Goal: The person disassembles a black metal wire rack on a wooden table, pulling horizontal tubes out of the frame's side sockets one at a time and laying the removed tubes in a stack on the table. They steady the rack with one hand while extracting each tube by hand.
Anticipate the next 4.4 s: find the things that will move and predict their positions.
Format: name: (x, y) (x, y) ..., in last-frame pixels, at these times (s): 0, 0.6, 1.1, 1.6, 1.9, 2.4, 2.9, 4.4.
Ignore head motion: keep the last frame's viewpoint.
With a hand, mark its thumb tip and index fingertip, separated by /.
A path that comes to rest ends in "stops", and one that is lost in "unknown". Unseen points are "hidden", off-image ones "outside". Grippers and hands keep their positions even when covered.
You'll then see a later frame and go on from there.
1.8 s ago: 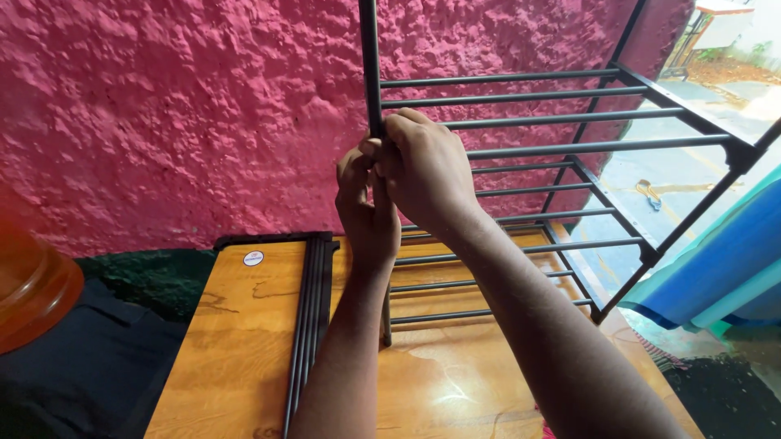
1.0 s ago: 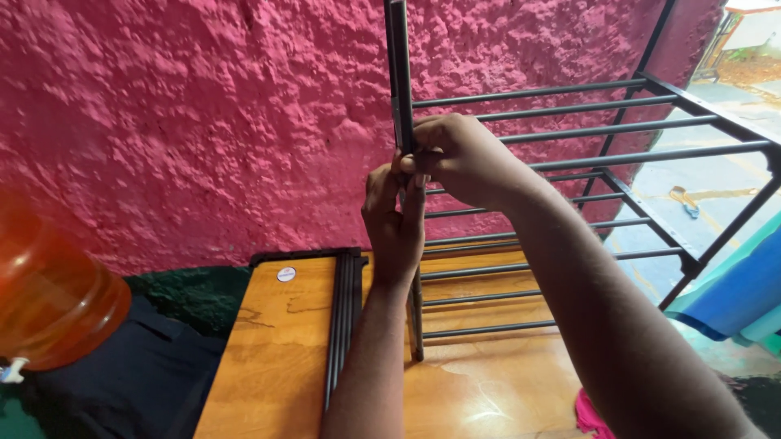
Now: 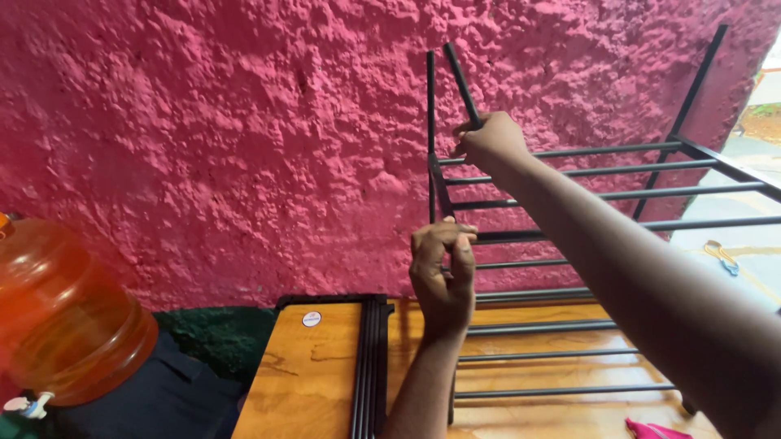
short black metal tube: (465, 98) (418, 120) (429, 91) (487, 103) (557, 381) (508, 418) (487, 416) (496, 433)
short black metal tube: (431, 104) (432, 94) (444, 79) (478, 70) (549, 343) (502, 415) (477, 412) (490, 433)
left hand: (463, 238)/(470, 240) (476, 231)/(477, 238) (475, 235)/(474, 241) (463, 231)/(469, 235) (463, 257)/(465, 232) (509, 436)/(497, 407) (489, 434)/(488, 432) outside
right hand: (461, 142)/(456, 137) (424, 151)/(439, 140) (427, 130)/(428, 122) (478, 140)/(482, 156) (554, 401)/(539, 381) outside/(492, 437) outside outside

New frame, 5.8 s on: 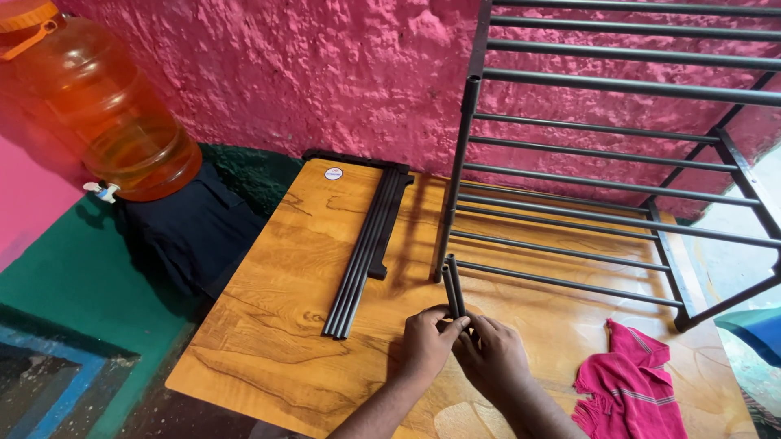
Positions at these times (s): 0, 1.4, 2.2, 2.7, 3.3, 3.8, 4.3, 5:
short black metal tube: (458, 290) (272, 308) (291, 282) (290, 270) (290, 285) (410, 308) (430, 270) (649, 129)
short black metal tube: (450, 295) (275, 304) (294, 276) (287, 263) (283, 284) (410, 299) (424, 268) (644, 123)
left hand: (466, 321)/(462, 319) (294, 309)/(294, 321) (294, 294)/(280, 279) (301, 273)/(304, 261) (282, 287)/(278, 285) (425, 299)/(421, 297) (444, 275)/(441, 266) (615, 142)/(651, 96)
right hand: (456, 341)/(462, 325) (445, 341)/(450, 328) (445, 338)/(451, 326) (446, 335)/(452, 325) (448, 332)/(453, 320) (452, 330)/(458, 319) (607, 279)/(626, 270) outside

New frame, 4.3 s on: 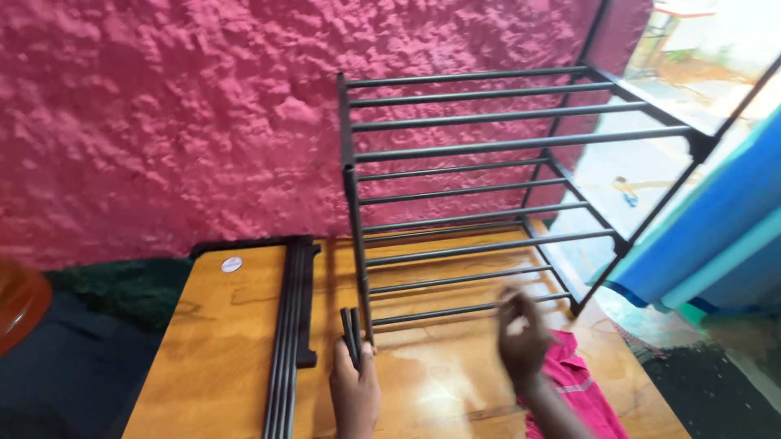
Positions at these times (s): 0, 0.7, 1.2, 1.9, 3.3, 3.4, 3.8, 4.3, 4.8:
short black metal tube: (356, 339) (498, 176) (494, 175) (394, 113) (419, 134) (437, 180) (399, 335) (404, 351) (394, 355)
short black metal tube: (349, 339) (493, 171) (488, 172) (387, 111) (414, 133) (430, 181) (393, 337) (394, 349) (388, 357)
short black metal tube: (750, 95) outside outside (415, 111) (437, 130) (448, 186) (407, 328) (409, 352) (413, 358)
short black metal tube: (596, 28) (596, 28) (596, 28) (596, 28) outside (579, 90) (416, 334) (417, 348) (422, 356)
left hand: (371, 339)/(366, 330) (477, 190)/(491, 150) (487, 187)/(489, 151) (416, 84)/(427, 118) (451, 117)/(455, 136) (458, 185)/(459, 192) (414, 332)/(415, 323) (422, 359)/(418, 348) (410, 367)/(411, 361)
right hand: (511, 298)/(522, 284) (705, 114)/(722, 112) (726, 109)/(733, 95) (598, 52)/(614, 38) (577, 28)/(583, 27) (544, 155)/(540, 144) (419, 381)/(417, 366) (418, 382)/(418, 372) (408, 391)/(410, 377)

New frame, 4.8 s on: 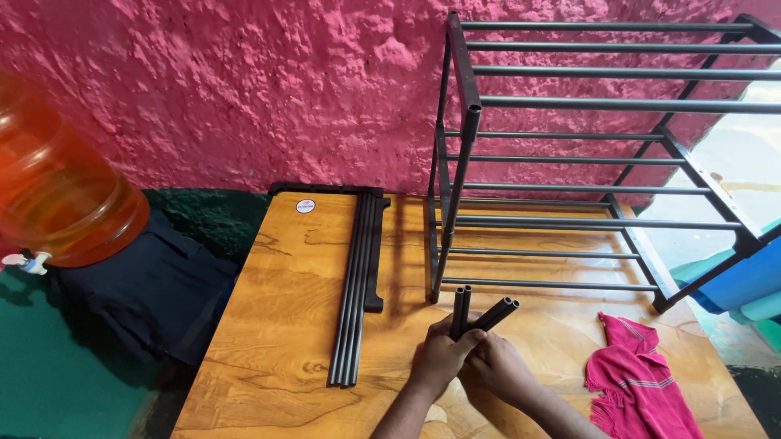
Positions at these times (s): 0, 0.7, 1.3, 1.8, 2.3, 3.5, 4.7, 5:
short black metal tube: (464, 317) (462, 308) (447, 327) (451, 320) (471, 327) (471, 329) (370, 312) (344, 277)
short black metal tube: (456, 317) (455, 308) (441, 327) (442, 318) (464, 326) (464, 329) (363, 313) (337, 278)
short black metal tube: (484, 322) (467, 311) (455, 327) (459, 320) (480, 328) (478, 330) (377, 312) (350, 277)
short black metal tube: (493, 322) (471, 304) (463, 329) (467, 321) (487, 329) (486, 331) (382, 313) (355, 277)
left hand: (486, 330)/(482, 325) (488, 336)/(483, 325) (463, 324)/(467, 321) (468, 332)/(471, 326) (483, 340)/(484, 333) (480, 356)/(471, 336) (376, 340)/(380, 345) (353, 290)/(358, 296)
right hand: (470, 354)/(474, 342) (468, 355)/(462, 350) (455, 353)/(445, 359) (459, 365)/(469, 348) (482, 329)/(477, 298) (475, 324)/(470, 311) (380, 255)/(374, 267) (413, 297)/(406, 307)

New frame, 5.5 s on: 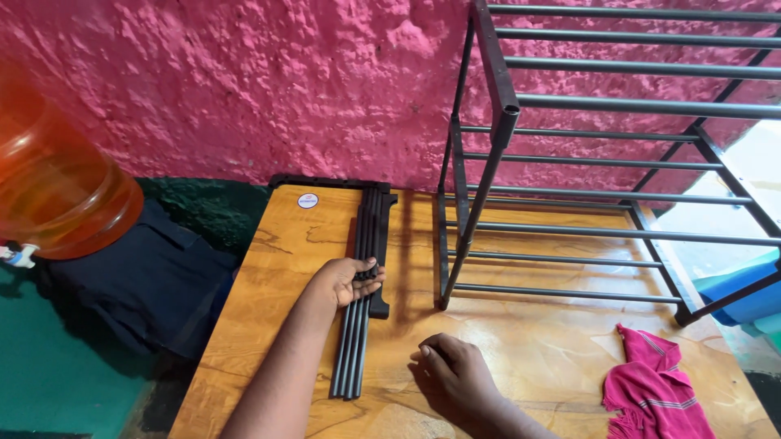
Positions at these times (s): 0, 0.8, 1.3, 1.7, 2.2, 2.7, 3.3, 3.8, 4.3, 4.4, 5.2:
left hand: (373, 260)/(376, 267) (366, 259)/(360, 270) (364, 255)/(353, 267) (367, 258)/(357, 270) (363, 254)/(352, 269) (362, 256)/(352, 277) (362, 259)/(349, 282) (356, 260)/(347, 276) (356, 264)/(344, 266) (356, 264)/(345, 267) (348, 269)/(339, 265)
right hand: (412, 364)/(423, 359) (411, 363)/(422, 359) (416, 358)/(424, 358) (416, 357)/(422, 356) (417, 359)/(422, 358) (416, 361)/(422, 361) (417, 357)/(421, 357) (409, 357)/(417, 361) (413, 352)/(420, 357) (412, 351)/(419, 356) (410, 344)/(416, 334)

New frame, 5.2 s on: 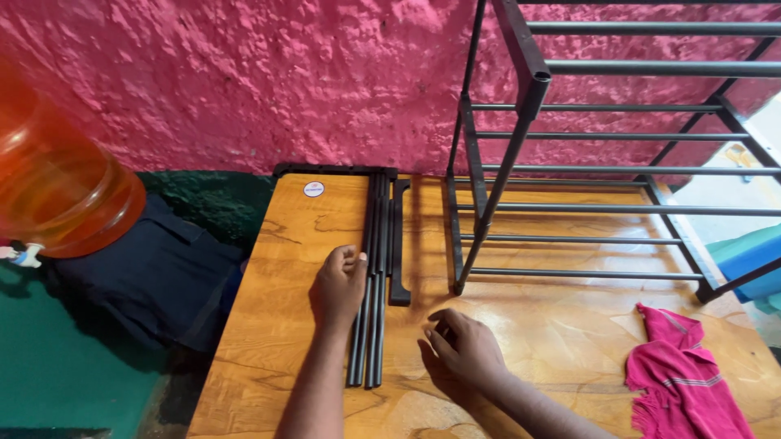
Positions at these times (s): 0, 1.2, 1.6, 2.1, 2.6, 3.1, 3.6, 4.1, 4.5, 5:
short black metal tube: (390, 227) (390, 227) (386, 226) (391, 232) (391, 239) (397, 227) (369, 217) (397, 214) (397, 222) (385, 232)
left hand: (362, 255)/(352, 250) (381, 273)/(359, 243) (382, 275)/(381, 250) (381, 274)/(382, 257) (380, 273)/(381, 255) (382, 271)/(381, 255) (381, 273)/(381, 254) (388, 273)/(375, 249) (387, 277)/(375, 249) (380, 275)/(369, 241)
right hand: (429, 328)/(434, 318) (385, 290)/(395, 260) (387, 285)/(391, 257) (388, 281)/(400, 273) (396, 271)/(410, 275) (421, 245)/(424, 250) (407, 229)/(405, 234) (423, 229)/(419, 232) (410, 241)/(413, 240) (390, 258)/(397, 255)

